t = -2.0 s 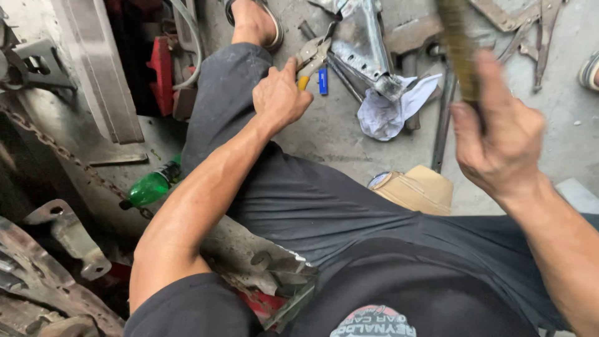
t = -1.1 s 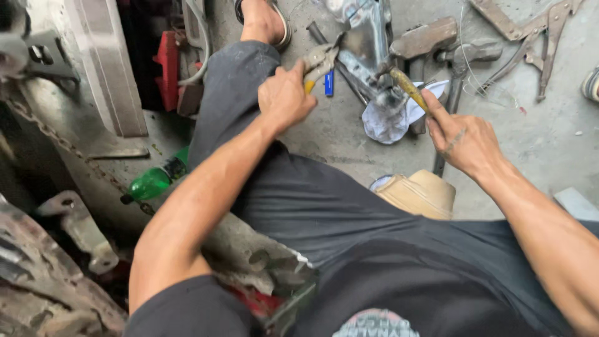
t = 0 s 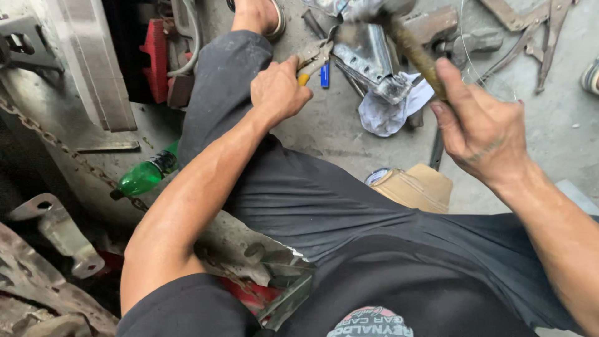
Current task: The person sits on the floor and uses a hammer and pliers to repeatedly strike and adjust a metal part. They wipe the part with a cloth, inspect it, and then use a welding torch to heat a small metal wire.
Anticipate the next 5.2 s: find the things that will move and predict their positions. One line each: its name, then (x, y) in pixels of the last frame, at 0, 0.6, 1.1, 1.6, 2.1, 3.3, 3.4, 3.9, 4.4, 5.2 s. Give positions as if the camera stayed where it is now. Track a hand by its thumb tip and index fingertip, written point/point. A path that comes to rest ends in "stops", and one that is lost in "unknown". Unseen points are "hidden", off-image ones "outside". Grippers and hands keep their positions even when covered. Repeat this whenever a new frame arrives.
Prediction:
yellow-handled ball-peen hammer: (416, 56) (399, 56) (389, 50) (374, 43) (400, 48) (396, 93) (400, 84) (435, 82) (456, 104) (456, 91)
yellow-handled locking pliers: (313, 58) (313, 61) (313, 60) (312, 55) (314, 50) (316, 49) (318, 53) (322, 47) (336, 43) (335, 60)
welded metal bracket: (367, 49) (361, 48) (361, 47) (360, 47) (364, 50) (365, 48) (362, 52) (366, 52) (369, 51) (375, 32)
left hand: (304, 87)/(298, 65) (303, 90)/(299, 67) (301, 82)/(298, 67) (300, 76)/(299, 62) (299, 72)/(295, 62) (300, 68)/(294, 59) (304, 69)/(296, 60) (306, 64)/(301, 52) (317, 61)/(317, 53) (325, 75)/(322, 78)
right hand: (438, 108)/(444, 72) (425, 109)/(425, 70) (416, 99)/(412, 61) (401, 89)/(397, 54) (423, 98)/(424, 62) (427, 123)/(419, 92) (422, 118)/(414, 88) (447, 115)/(450, 86) (458, 135)/(468, 116) (449, 127)/(445, 117)

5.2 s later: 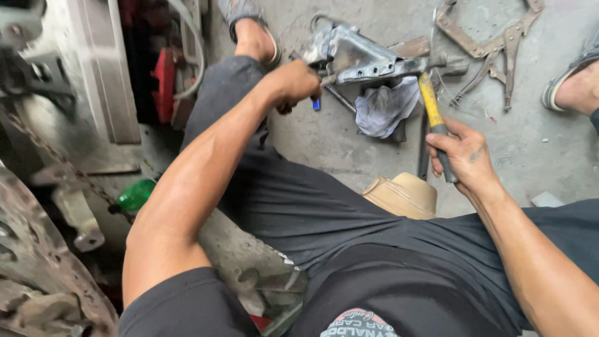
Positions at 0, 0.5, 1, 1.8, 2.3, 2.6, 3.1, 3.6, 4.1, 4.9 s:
yellow-handled ball-peen hammer: (431, 105) (443, 88) (438, 58) (427, 91) (458, 72) (419, 30) (387, 40) outside outside outside
yellow-handled locking pliers: (324, 81) (306, 83) (297, 83) (291, 23) (319, 21) (312, 51) (315, 57) (316, 60) (316, 64) (315, 69)
welded metal bracket: (358, 56) (364, 44) (350, 39) outside outside outside (339, 3) (341, 7) (339, 9) (332, 17)
white cloth rag: (386, 108) (400, 72) (396, 74) (391, 91) stops
left hand: (315, 93)/(312, 97) (299, 72)/(302, 88) (289, 64)/(292, 66) (252, 19)/(254, 2) (295, 52)/(291, 38) (298, 86)/(291, 69) (297, 88)/(295, 71) (297, 95)/(293, 76) (295, 93)/(293, 76) (293, 84)/(292, 79)
right hand: (428, 137)/(425, 129) (434, 115)/(445, 91) (431, 84)/(443, 59) (434, 125)/(435, 107) (454, 109)/(459, 90) (418, 77)/(430, 45) (410, 81)/(407, 51) (371, 49)/(381, 15) (372, 1)/outside (347, 2)/outside

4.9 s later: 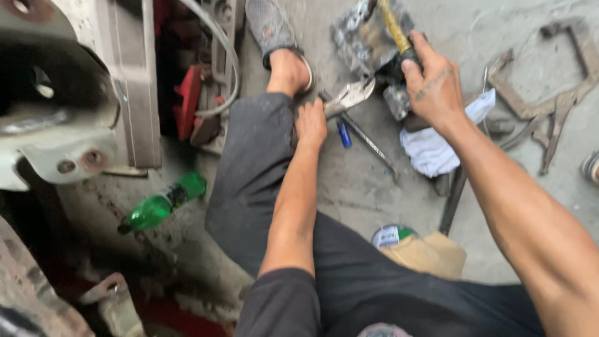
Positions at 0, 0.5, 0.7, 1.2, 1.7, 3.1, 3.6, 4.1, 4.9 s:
yellow-handled ball-peen hammer: (395, 30) (391, 19) (417, 6) (400, 23) (382, 43) (374, 41) (386, 54) (392, 67) (432, 36)
welded metal bracket: (373, 49) (370, 45) (375, 41) (380, 41) (386, 40) (389, 41) (388, 38) (387, 43) (384, 51)
right hand: (407, 58)/(414, 27) (406, 51)/(410, 20) (407, 62)/(422, 25) (399, 72)/(405, 42) (401, 70)/(407, 35) (387, 60)/(393, 31) (396, 78)/(395, 49) (406, 91)/(405, 63) (426, 102)/(434, 66)

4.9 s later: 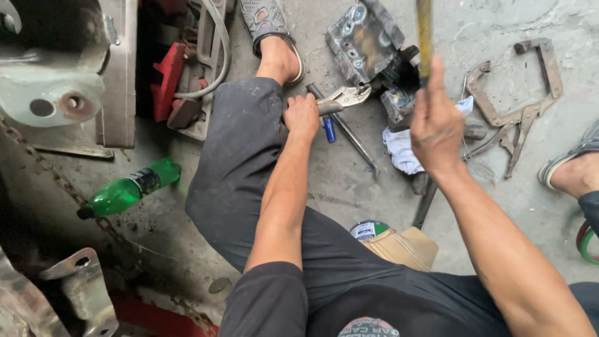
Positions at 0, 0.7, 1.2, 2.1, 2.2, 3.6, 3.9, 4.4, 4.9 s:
yellow-handled ball-peen hammer: (425, 37) (390, 87) (395, 92) (381, 69) (384, 58) (509, 146) (495, 138) stops
yellow-handled locking pliers: (341, 99) (339, 110) (340, 110) (340, 106) (340, 107) (350, 85) (344, 90) (352, 75) (351, 75)
welded metal bracket: (373, 51) (372, 61) (372, 61) (370, 61) (369, 63) (385, 47) (380, 52) (392, 45) (393, 45)
left hand: (312, 103)/(310, 102) (310, 124)/(309, 115) (314, 120)/(311, 113) (315, 113)/(312, 109) (314, 114)/(313, 110) (316, 95)/(316, 90) (312, 99)/(312, 95) (319, 78)/(320, 78) (320, 80)/(321, 76)
right hand: (414, 101)/(424, 67) (406, 125)/(410, 92) (413, 129)/(414, 98) (399, 102)/(400, 73) (402, 99)/(405, 70) (510, 168)/(526, 154) (496, 165)/(504, 156) (494, 165)/(502, 156) (491, 162)/(502, 156)

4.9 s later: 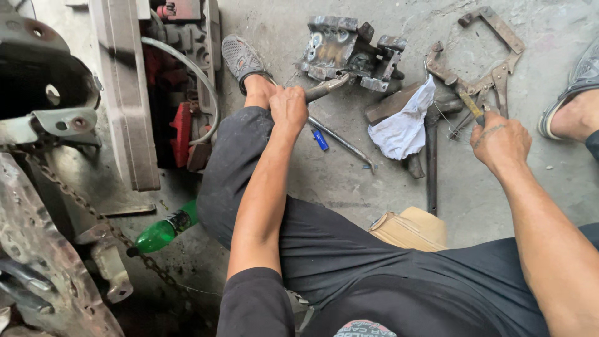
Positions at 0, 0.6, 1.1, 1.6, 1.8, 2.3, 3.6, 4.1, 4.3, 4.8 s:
yellow-handled ball-peen hammer: (470, 103) (474, 103) (472, 107) (472, 108) (473, 110) (475, 109) (470, 104) (472, 107) (468, 118) (439, 117)
yellow-handled locking pliers: (324, 88) (308, 62) (292, 64) (283, 63) (281, 63) (285, 63) (316, 63) (318, 61) stops
welded metal bracket: (350, 53) (355, 62) (337, 84) (328, 86) (326, 85) (331, 86) (351, 74) (354, 65) (353, 60) (357, 38)
left hand: (298, 99)/(298, 96) (302, 67)/(291, 63) (281, 71)/(270, 63) (270, 69)/(262, 57) (269, 67)/(261, 56) (262, 80)/(261, 66) (305, 77)/(299, 57) (303, 76)/(295, 55) (299, 75)/(289, 60) (303, 60)/(296, 67)
right hand: (475, 127)/(485, 118) (481, 127)/(491, 122) (480, 132)/(491, 130) (478, 131)/(490, 131) (478, 132)/(489, 131) (483, 132)/(492, 130) (478, 125)/(490, 126) (476, 132)/(485, 127) (461, 152)/(475, 132) (315, 66)/(309, 69)

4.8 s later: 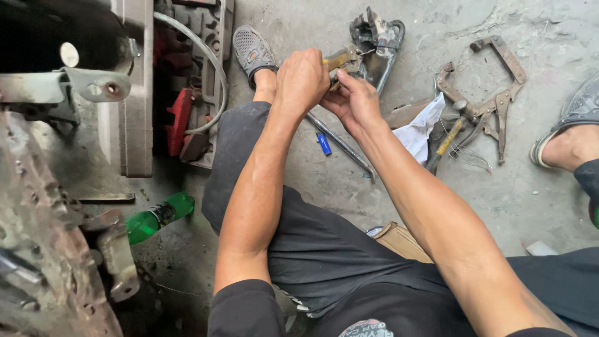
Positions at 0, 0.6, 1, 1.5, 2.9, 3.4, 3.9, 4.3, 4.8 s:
yellow-handled ball-peen hammer: (449, 138) (449, 138) (449, 138) (449, 138) (444, 140) (417, 182) (430, 174) (435, 174) (435, 174)
yellow-handled locking pliers: (343, 62) (346, 62) (368, 45) (460, 143) (477, 185) stops
welded metal bracket: (376, 49) (377, 49) (373, 66) stops
rusty locking C-clamp: (496, 103) (496, 103) (496, 103) (496, 103) (499, 108) (517, 96) (523, 64) (507, 94) (424, 149)
left hand: (325, 62)/(316, 68) (324, 64)/(317, 63) (351, 53)/(352, 33) (494, 177)/(508, 159) (432, 180)/(425, 176) (389, 198)/(387, 192) (404, 177)/(402, 167) (407, 122)/(417, 124) (371, 144)/(372, 134)
right hand: (339, 70)/(330, 73) (333, 68)/(333, 73) (385, 80)/(378, 88) (470, 151)/(457, 152) (486, 150)/(506, 136) (508, 136)/(524, 134) (523, 68)/(521, 80) (503, 122)/(496, 136) (413, 166)/(407, 178)

